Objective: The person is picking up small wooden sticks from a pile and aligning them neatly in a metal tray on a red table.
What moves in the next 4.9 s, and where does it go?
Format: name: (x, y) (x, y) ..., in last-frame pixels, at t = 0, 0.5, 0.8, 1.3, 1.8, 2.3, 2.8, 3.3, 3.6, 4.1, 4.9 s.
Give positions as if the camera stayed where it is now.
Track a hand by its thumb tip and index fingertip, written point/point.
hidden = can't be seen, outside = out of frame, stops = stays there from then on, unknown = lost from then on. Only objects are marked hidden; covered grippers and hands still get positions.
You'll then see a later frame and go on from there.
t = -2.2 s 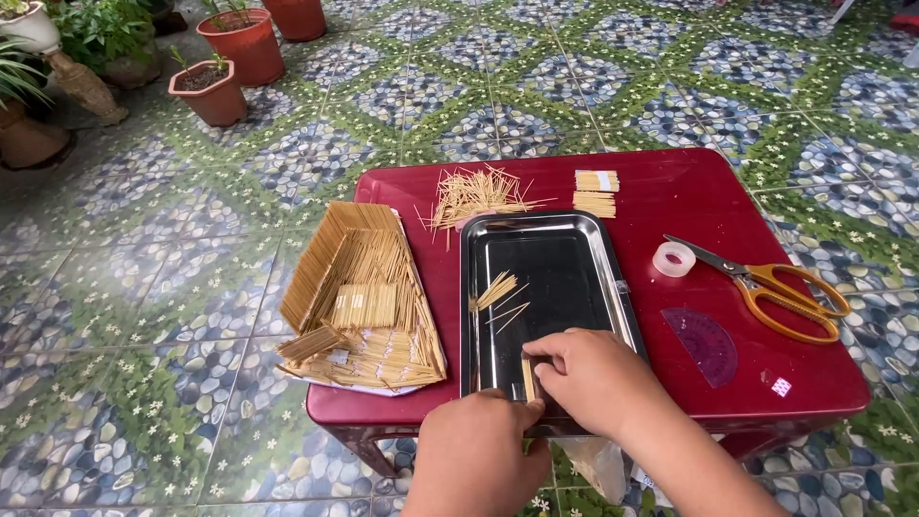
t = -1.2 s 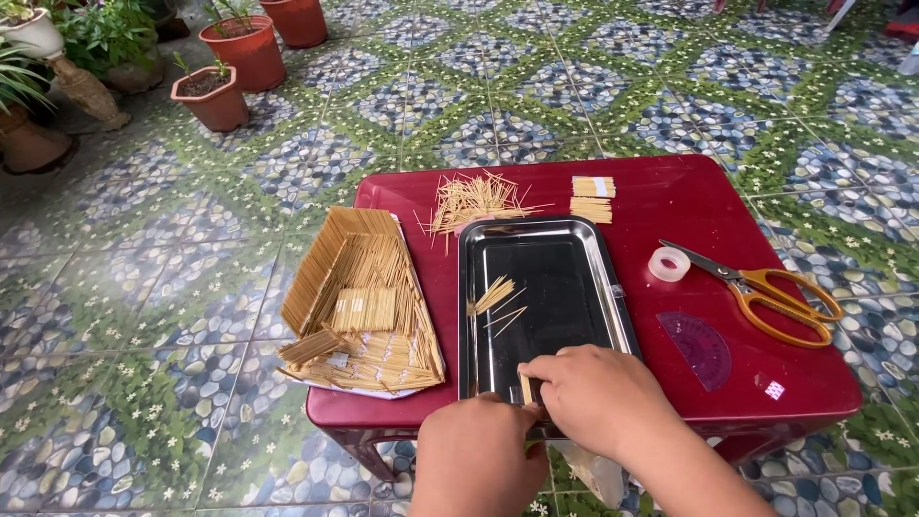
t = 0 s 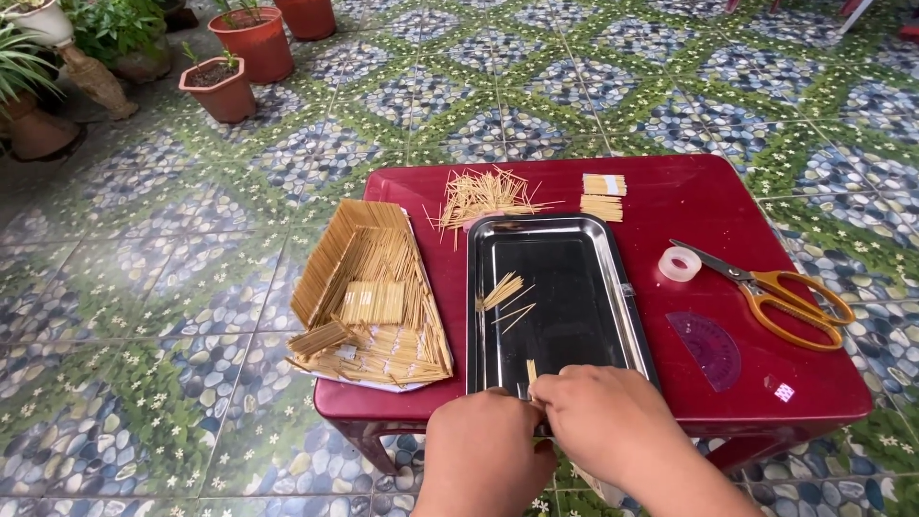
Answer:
left hand: (534, 449)/(528, 442) (539, 443)/(527, 443) (538, 445)/(529, 446) (538, 447)/(530, 443) (538, 449)/(534, 441) (539, 449)/(532, 442) (536, 449)/(532, 440) (538, 449)/(533, 436) (541, 447)/(534, 401) (541, 442)/(531, 407) (542, 432)/(533, 416)
right hand: (558, 399)/(564, 424) (559, 405)/(564, 423) (556, 401)/(556, 419) (553, 391)/(555, 404) (566, 385)/(535, 365) (558, 392)/(548, 382) (564, 384)/(558, 394) (560, 384)/(551, 401) (560, 382)/(545, 397) (558, 383)/(551, 402) (561, 385)/(550, 404)

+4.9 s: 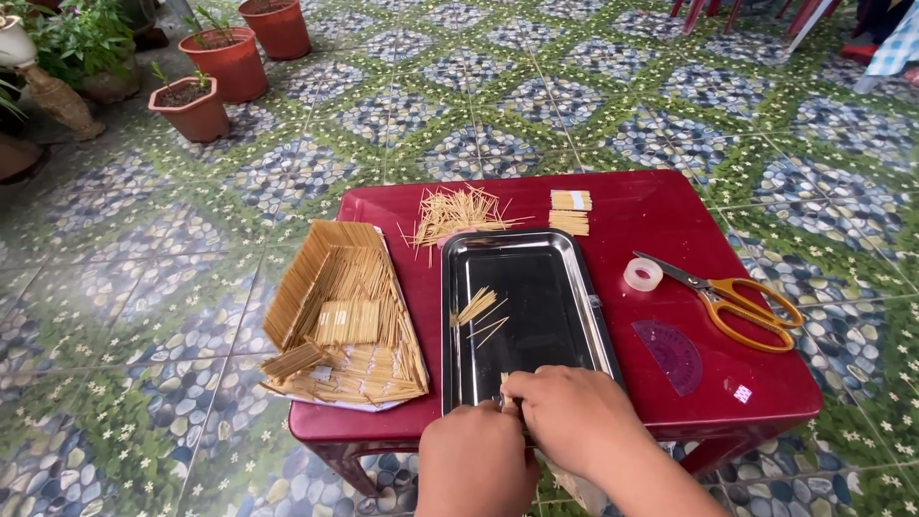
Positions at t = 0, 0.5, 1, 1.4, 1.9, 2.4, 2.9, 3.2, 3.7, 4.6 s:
thin wooden toothpick: (487, 327) (487, 327) (487, 327) (496, 320) (509, 310) (540, 383) (542, 384) (540, 394) (535, 387) (524, 380)
left hand: (518, 446)/(510, 430) (526, 458)/(511, 429) (583, 478)/(558, 469) (579, 466)/(552, 463) (539, 414)/(544, 408) (548, 402)/(543, 401) (543, 394)/(539, 397) (531, 385)/(530, 393) (527, 388)/(527, 396) (529, 394)/(528, 401)
right hand: (534, 398)/(525, 418) (534, 398)/(523, 412) (505, 319)/(503, 315) (506, 312)/(506, 322) (528, 319)/(532, 324) (546, 386)/(549, 395) (554, 381)/(549, 379) (566, 390)/(548, 368) (566, 401)/(540, 377) (553, 404)/(545, 392)

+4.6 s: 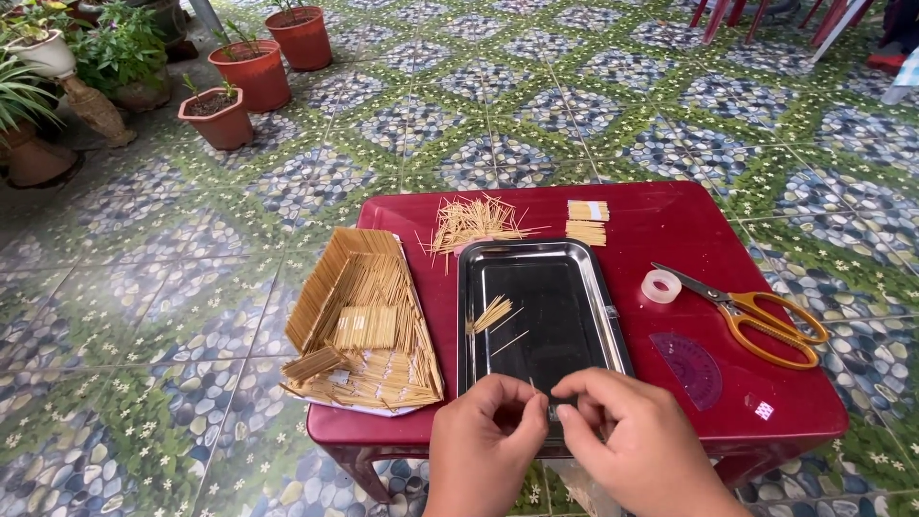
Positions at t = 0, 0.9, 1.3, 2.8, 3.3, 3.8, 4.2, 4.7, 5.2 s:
thin wooden toothpick: (536, 389) (563, 393) (563, 402) (559, 391) (551, 386) (533, 402) (532, 401) stops
left hand: (540, 403)/(539, 411) (552, 418)/(548, 422) (551, 419)/(548, 426) (530, 394)/(533, 400) (511, 428)/(515, 427) (527, 451)/(520, 435) (530, 459)/(534, 428) (527, 470)/(526, 455) (526, 470)/(526, 452)
right hand: (564, 414)/(557, 403) (576, 384)/(566, 383) (571, 387)/(571, 398) (569, 407)/(541, 371) (553, 392)/(542, 369) (532, 405)/(528, 386) (532, 404)/(526, 383) stops

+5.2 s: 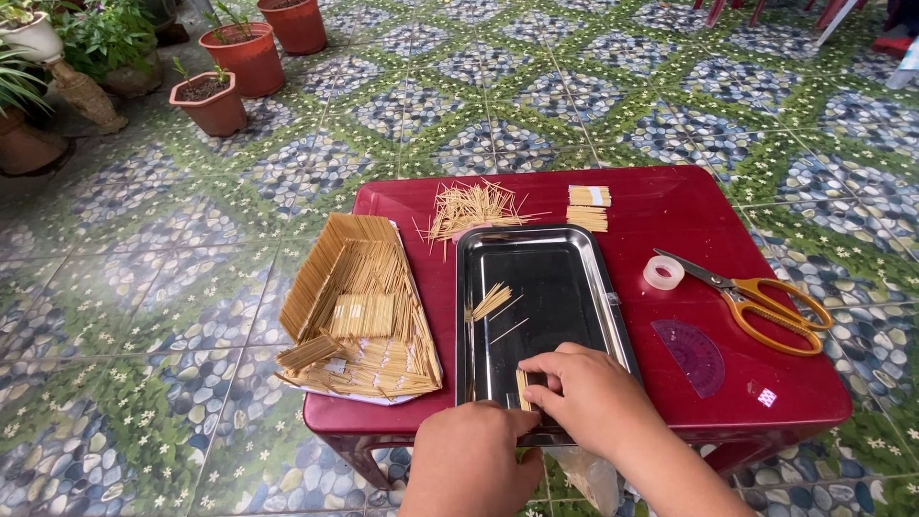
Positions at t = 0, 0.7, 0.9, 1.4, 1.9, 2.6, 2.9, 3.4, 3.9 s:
right hand: (529, 390)/(521, 367) (529, 390)/(519, 365) (528, 392)/(521, 362) (544, 392)/(530, 400) (540, 403)/(549, 417) (548, 410)/(549, 431) (552, 408)/(544, 423) (548, 401)/(523, 386) (554, 398)/(538, 408)

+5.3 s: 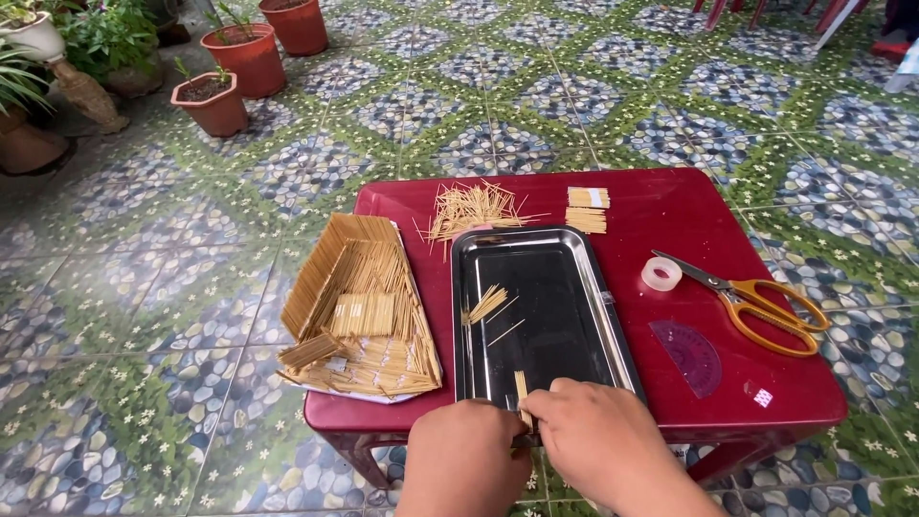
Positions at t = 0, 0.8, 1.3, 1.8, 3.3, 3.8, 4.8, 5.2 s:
thin wooden toothpick: (504, 333) (504, 333) (502, 334) (505, 332) (555, 390) (551, 397) (544, 383) (550, 391)
left hand: (513, 454)/(508, 451) (508, 444)/(504, 447) (540, 426)/(523, 435) (517, 399)/(517, 399) (558, 395)/(558, 404) (560, 398)/(554, 404) (529, 376)/(533, 387) (547, 411)/(559, 413)
right hand: (546, 413)/(546, 428) (549, 404)/(545, 414) (517, 325)/(520, 328) (525, 338)/(531, 332) (563, 432)/(550, 354) (556, 439)/(546, 361) (563, 426)/(554, 387) (559, 441)/(547, 341)

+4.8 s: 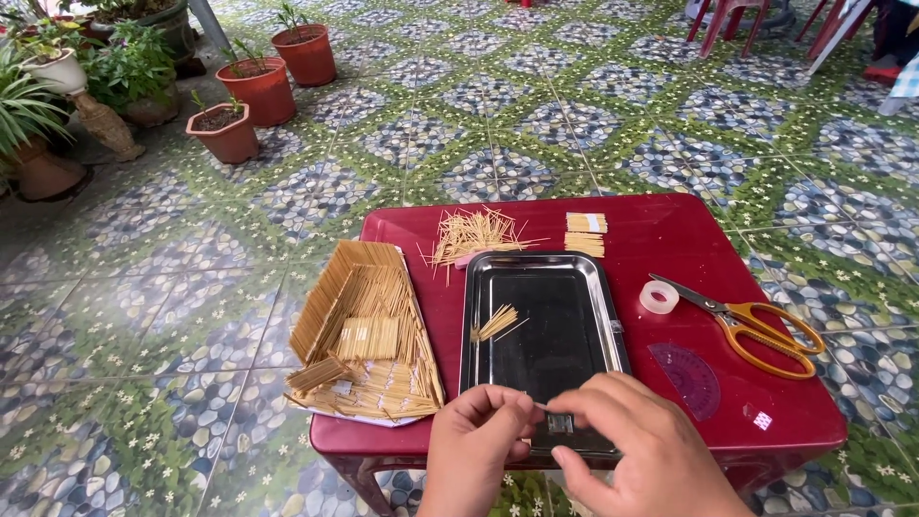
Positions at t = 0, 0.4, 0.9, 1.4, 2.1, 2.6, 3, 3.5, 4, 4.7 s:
thin wooden toothpick: (540, 406) (547, 414) (544, 401) (553, 411) (558, 422) (546, 413) (555, 422) (540, 403) (547, 407) (547, 435)
left hand: (527, 399)/(531, 410) (545, 435)/(556, 436) (540, 417)/(541, 422) (554, 427)/(553, 440) (551, 436)/(552, 441) (545, 428)/(546, 435) (553, 438)/(550, 440) (545, 414)/(543, 418) (505, 394)/(509, 395) (550, 427)/(542, 442)
right hand: (560, 449)/(551, 410) (556, 465)/(543, 364) (552, 456)/(554, 381) (555, 420)/(552, 407) (568, 409)/(567, 421) (561, 423)/(552, 424) (584, 392)/(584, 407) (548, 435)/(546, 429) (550, 431)/(561, 446) (551, 479)/(534, 398)

